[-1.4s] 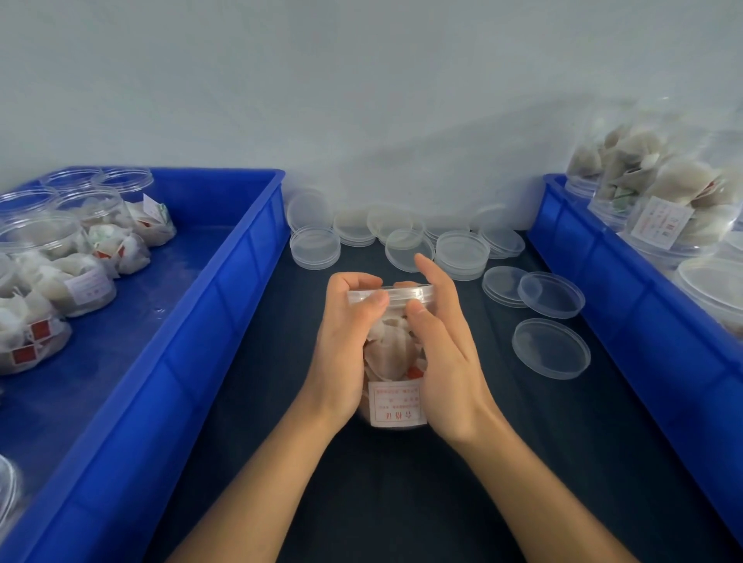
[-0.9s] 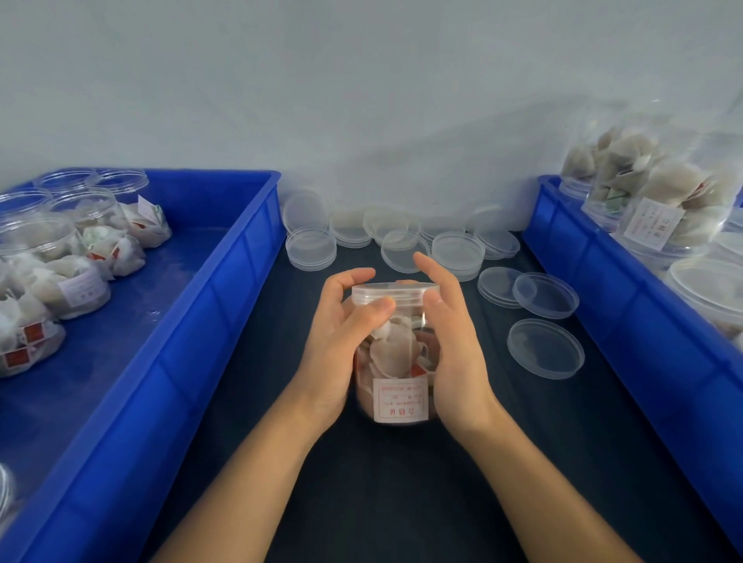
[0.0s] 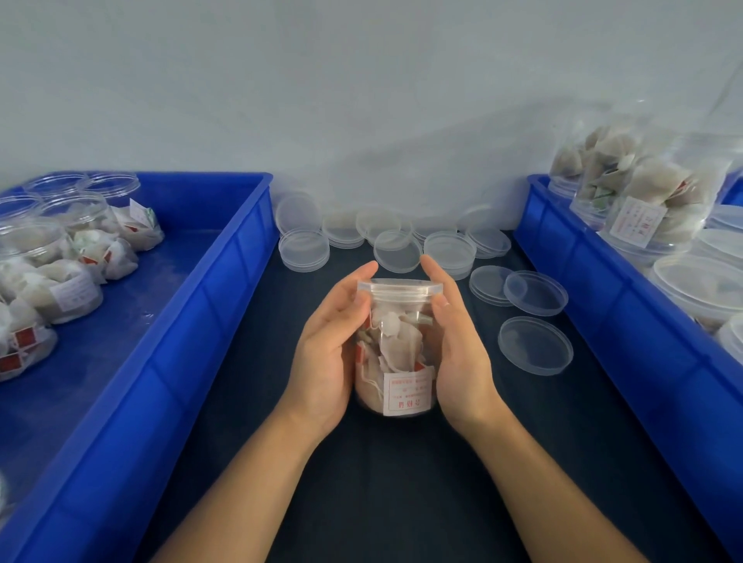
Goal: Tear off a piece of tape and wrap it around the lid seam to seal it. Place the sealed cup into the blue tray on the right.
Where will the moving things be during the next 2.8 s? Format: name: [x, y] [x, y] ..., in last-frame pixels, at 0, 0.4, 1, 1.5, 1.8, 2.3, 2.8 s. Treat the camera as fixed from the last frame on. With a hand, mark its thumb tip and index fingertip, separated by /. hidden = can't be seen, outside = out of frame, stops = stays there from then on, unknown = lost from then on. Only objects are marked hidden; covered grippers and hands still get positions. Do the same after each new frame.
clear lidded cup of tea bags: [397, 347] [397, 348] [405, 342] [442, 318] [591, 260] outside outside
left hand: [367, 295]/[379, 269] [362, 298]/[378, 268] [377, 303]/[380, 263] [433, 345]/[432, 257] [610, 287]/[649, 158] outside outside
right hand: [431, 299]/[420, 260] [432, 304]/[416, 263] [426, 290]/[424, 256] [412, 296]/[453, 235] [540, 199]/[582, 163] outside outside

